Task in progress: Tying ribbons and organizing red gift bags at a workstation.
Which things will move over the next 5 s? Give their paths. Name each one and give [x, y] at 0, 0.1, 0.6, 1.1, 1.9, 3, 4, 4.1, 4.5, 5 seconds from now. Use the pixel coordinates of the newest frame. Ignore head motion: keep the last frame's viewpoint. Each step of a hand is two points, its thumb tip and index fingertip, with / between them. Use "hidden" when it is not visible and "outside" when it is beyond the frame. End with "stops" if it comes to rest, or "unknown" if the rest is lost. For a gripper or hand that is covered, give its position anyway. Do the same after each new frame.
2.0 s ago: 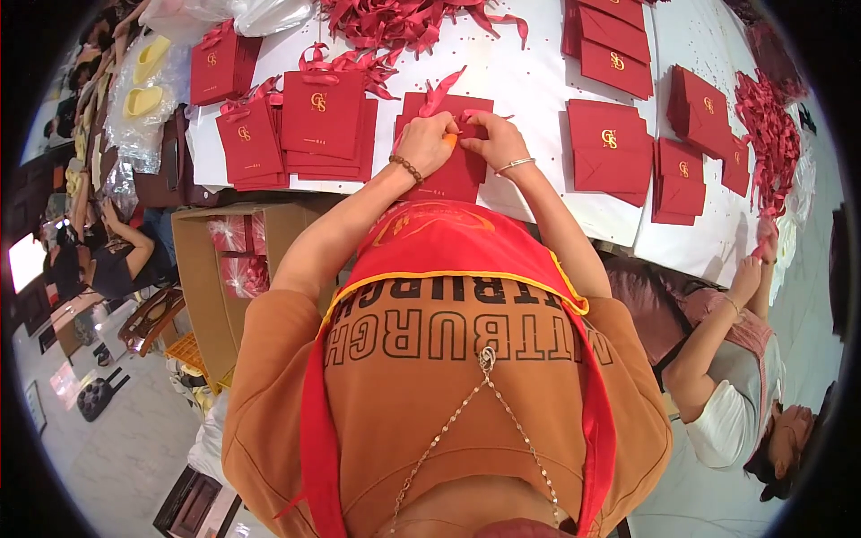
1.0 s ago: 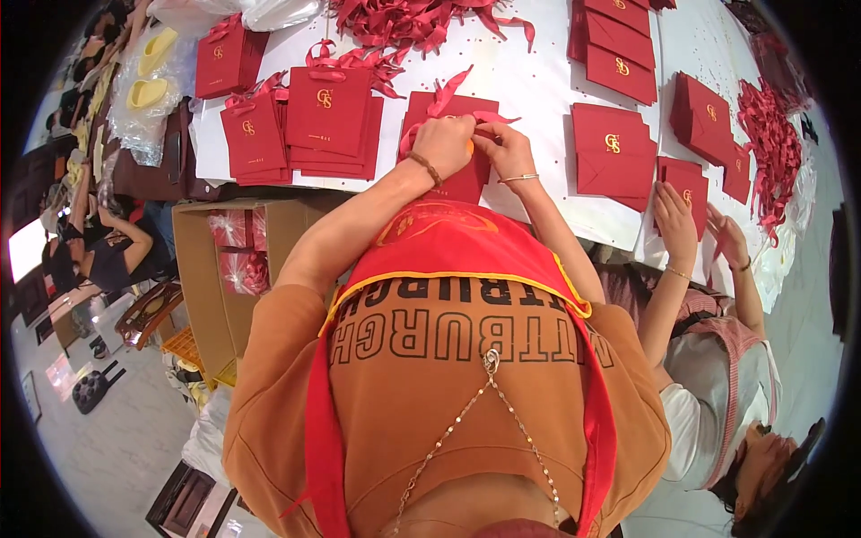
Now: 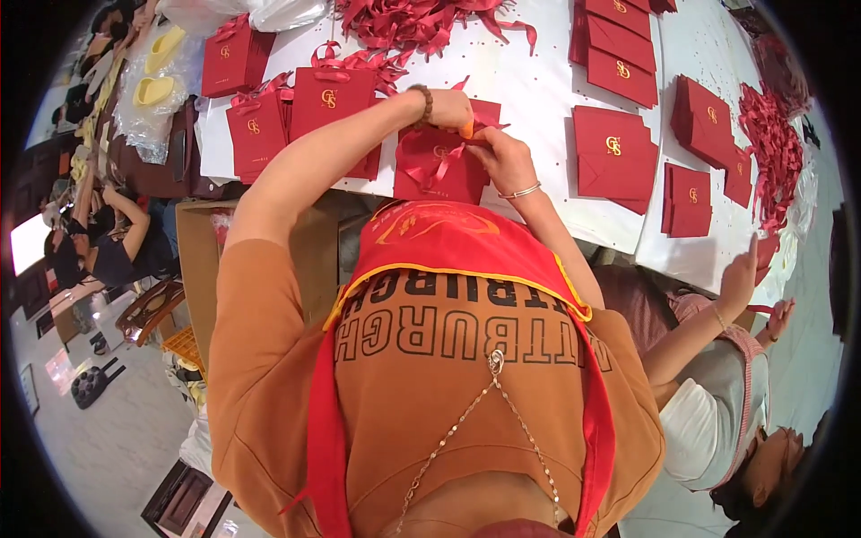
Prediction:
red gift bag with gold logo: [444, 156] [446, 155] [447, 154] [445, 158] [410, 140] [325, 97] stops
red satin ribbon: [436, 171] [436, 172] [427, 161] [429, 162] [444, 104] hidden hidden hidden hidden hidden
red satin ribbon: hidden hidden hidden hidden hidden hidden hidden hidden outside [402, 84]
left hand: [465, 136]/[459, 139] [473, 130]/[469, 132] [444, 103]/[445, 92] [472, 115]/[458, 116] [425, 119]/[409, 92] [438, 51]/[446, 45] outside outside unknown
right hand: [472, 149]/[477, 138] [474, 148]/[480, 140] [473, 147]/[479, 139] [477, 145]/[481, 127] [471, 108]/[484, 97] [444, 158]/[452, 116] [445, 158]/[454, 119] [444, 159]/[453, 119] [451, 145]/[454, 119] [456, 136]/[460, 121]

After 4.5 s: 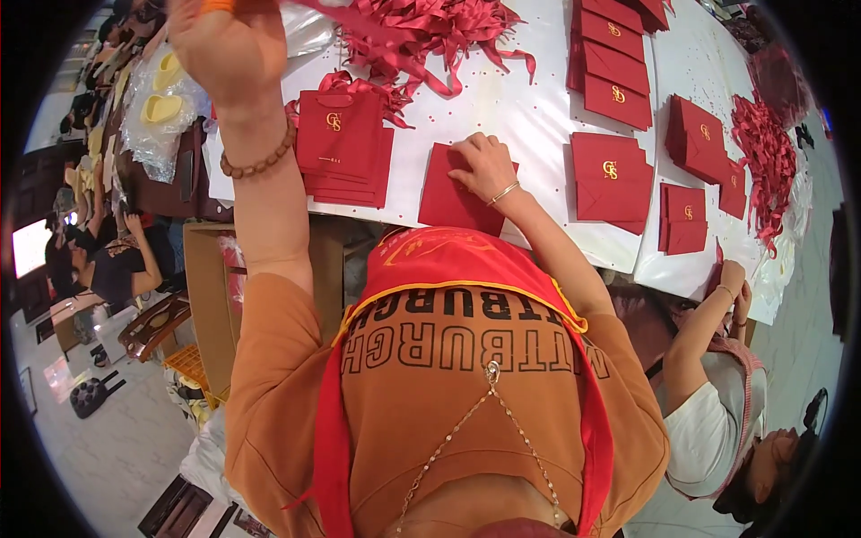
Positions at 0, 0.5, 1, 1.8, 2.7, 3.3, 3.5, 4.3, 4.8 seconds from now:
red satin ribbon: [357, 24] [407, 116] [400, 142] [399, 142] [397, 148] [416, 182] [414, 182] [421, 172] [420, 147]
left hand: outside [425, 143]/[428, 140] [444, 160]/[446, 153] [445, 159]/[446, 156] [456, 161]/[458, 154] [445, 161]/[442, 160] [448, 162]/[446, 164] [434, 123]/[420, 120] [426, 92]/[436, 86]
right hand: [453, 174]/[457, 148] [458, 165]/[461, 150] [458, 165]/[458, 154] [456, 165]/[454, 152] [457, 166]/[459, 157] [454, 179]/[461, 160] [452, 180]/[458, 165] [451, 192]/[451, 181] [453, 164]/[455, 152]

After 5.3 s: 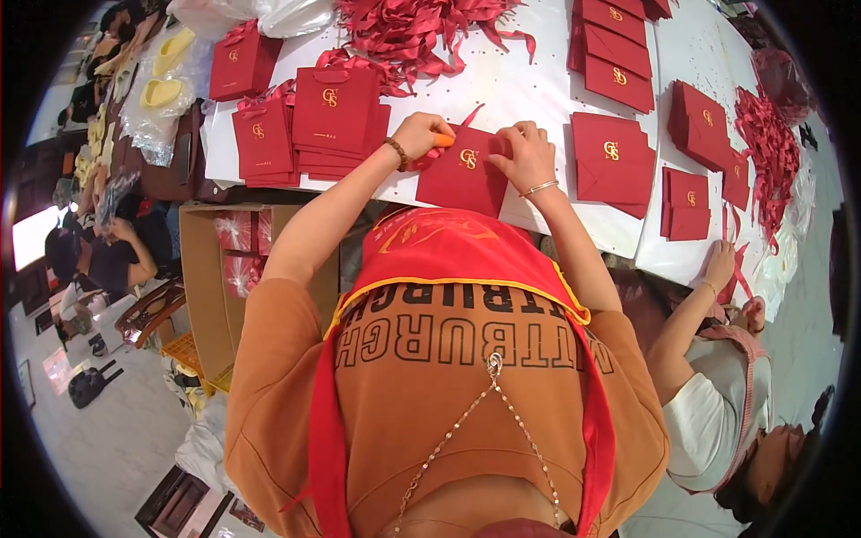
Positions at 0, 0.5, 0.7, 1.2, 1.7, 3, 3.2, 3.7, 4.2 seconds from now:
red gift bag with gold logo: [464, 169] [462, 173] [465, 172] [454, 168] [453, 169] [446, 172] [447, 171] [443, 169] [435, 151]
red satin ribbon: [425, 159] [453, 137] [468, 117] [409, 160] [409, 160] [420, 167] [425, 168] [447, 161] [473, 113]
left hand: [449, 141]/[451, 138] [459, 136]/[471, 128] [466, 143]/[478, 141] [468, 143]/[470, 138] [469, 140]/[468, 139] [466, 143]/[459, 146] [472, 130]/[467, 128] [463, 70]/[463, 75] [470, 136]/[482, 127]
right hand: [492, 156]/[498, 135] [487, 153]/[495, 134] [495, 155]/[502, 144] [486, 147]/[483, 139] [484, 147]/[480, 138] [476, 154]/[474, 142] [479, 154]/[478, 142] [472, 161]/[477, 147] [485, 146]/[488, 135]

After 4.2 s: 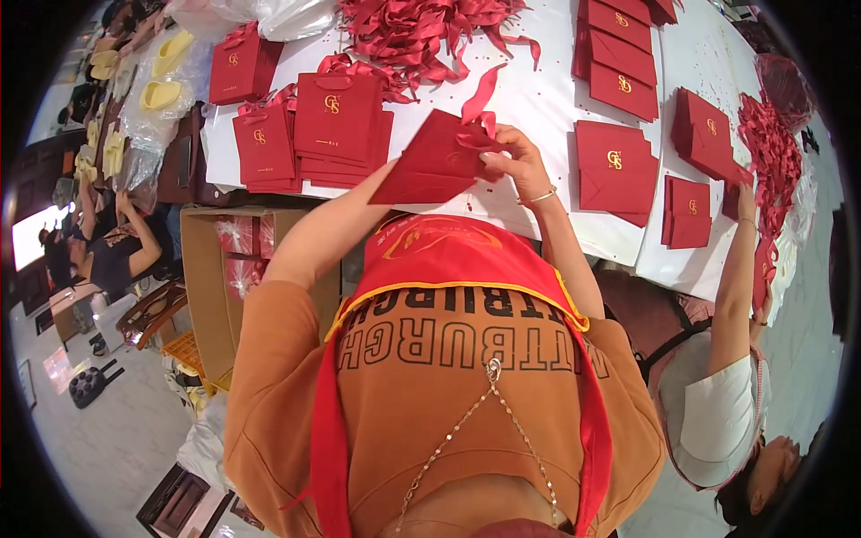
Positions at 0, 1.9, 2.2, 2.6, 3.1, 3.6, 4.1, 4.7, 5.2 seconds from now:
red gift bag with gold logo: [437, 160] [478, 168] [476, 175] [476, 179] [476, 179] [477, 178] [479, 186] [469, 185] [473, 180]
red satin ribbon: [476, 121] [482, 103] [472, 104] [465, 105] [465, 109] [465, 109] [518, 120] stops
red satin ribbon: hidden [431, 75] [431, 76] [425, 107] [417, 119] [420, 117] [419, 131] [416, 169] [445, 153]
left hand: [473, 145]/[485, 136] [449, 110]/[444, 102] [443, 107]/[438, 102] [450, 133]/[457, 133] [456, 143]/[454, 140] [457, 141]/[456, 137] [478, 140]/[475, 134] [468, 152]/[459, 149] [485, 111]/[482, 112]
right hand: [488, 155]/[491, 144] [498, 138]/[500, 128] [475, 143]/[477, 129] [470, 150]/[474, 134] [466, 151]/[468, 134] [466, 151]/[467, 134] [479, 152]/[479, 140] [468, 161]/[476, 150] [470, 159]/[473, 146]

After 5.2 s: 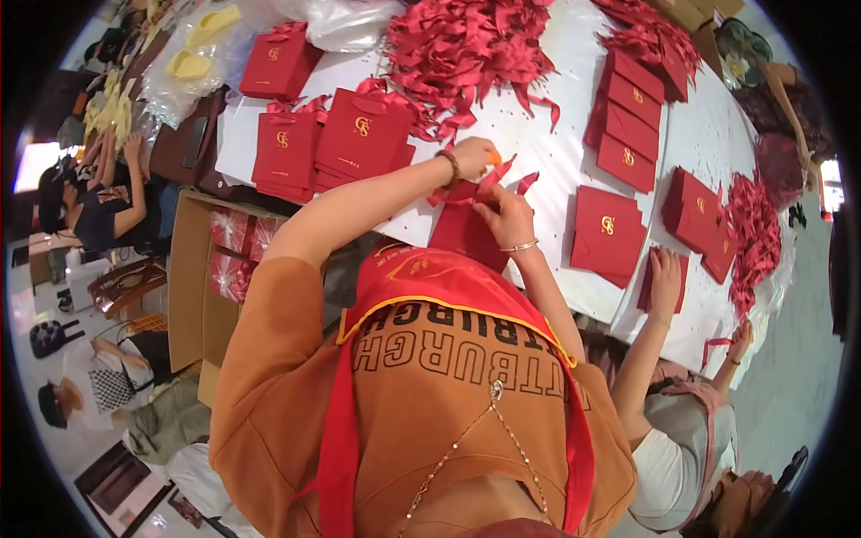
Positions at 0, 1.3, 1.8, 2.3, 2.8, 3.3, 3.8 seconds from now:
red satin ribbon: [526, 182] [513, 163] [514, 168] stops
red satin ribbon: [451, 196] [442, 146] [431, 144] [490, 165] [416, 188] [432, 195] [440, 193]
left hand: [496, 163]/[492, 163] [415, 89]/[433, 80] [399, 80]/[412, 58] [468, 181]/[472, 175] [475, 185]/[476, 179] [491, 201]/[492, 199] [496, 207]/[498, 203]
right hand: [475, 206]/[480, 194] [466, 191]/[469, 179] [466, 193]/[470, 181] [472, 203]/[476, 187] [497, 214]/[503, 201] stops

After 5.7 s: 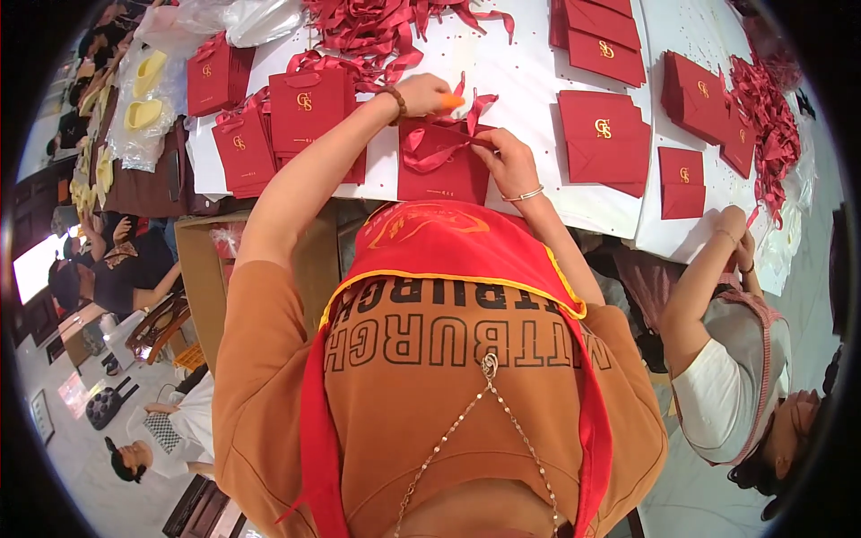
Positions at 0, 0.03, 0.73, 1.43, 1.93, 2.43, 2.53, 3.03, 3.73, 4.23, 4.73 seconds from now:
red gift bag with gold logo: [444, 163] [444, 163] [444, 163] [438, 158] [448, 147] [315, 109] [324, 108] [351, 136] [361, 147] [235, 157] [276, 170]
red satin ribbon: [480, 106] [480, 106] [483, 105] [446, 77] [435, 68] hidden hidden hidden hidden hidden hidden
red satin ribbon: [428, 159] [427, 158] [427, 159] [431, 119] [453, 102] hidden hidden hidden hidden hidden hidden
stack of red gift bags: [315, 128] [315, 128] [315, 128] [315, 128] [315, 128] [315, 128] [315, 128] [315, 154] [326, 159] [207, 170] [248, 180]
left hand: [457, 94]/[446, 98] [461, 100]/[450, 102] [461, 100]/[467, 93] [442, 42]/[441, 48] [433, 138]/[407, 112] [300, 116]/[270, 104] [306, 115]/[277, 102] [335, 148]/[301, 123] [344, 145]/[331, 120] [219, 161]/[218, 137] [263, 170]/[263, 152]
right hand: [476, 148]/[479, 138] [477, 148]/[479, 138] [481, 140]/[485, 129] [456, 152]/[476, 104] [469, 110]/[486, 97] [330, 95]/[344, 58] [334, 93]/[345, 61] [364, 107]/[378, 89] [386, 118]/[404, 111] [213, 133]/[215, 95] [281, 165]/[278, 107]

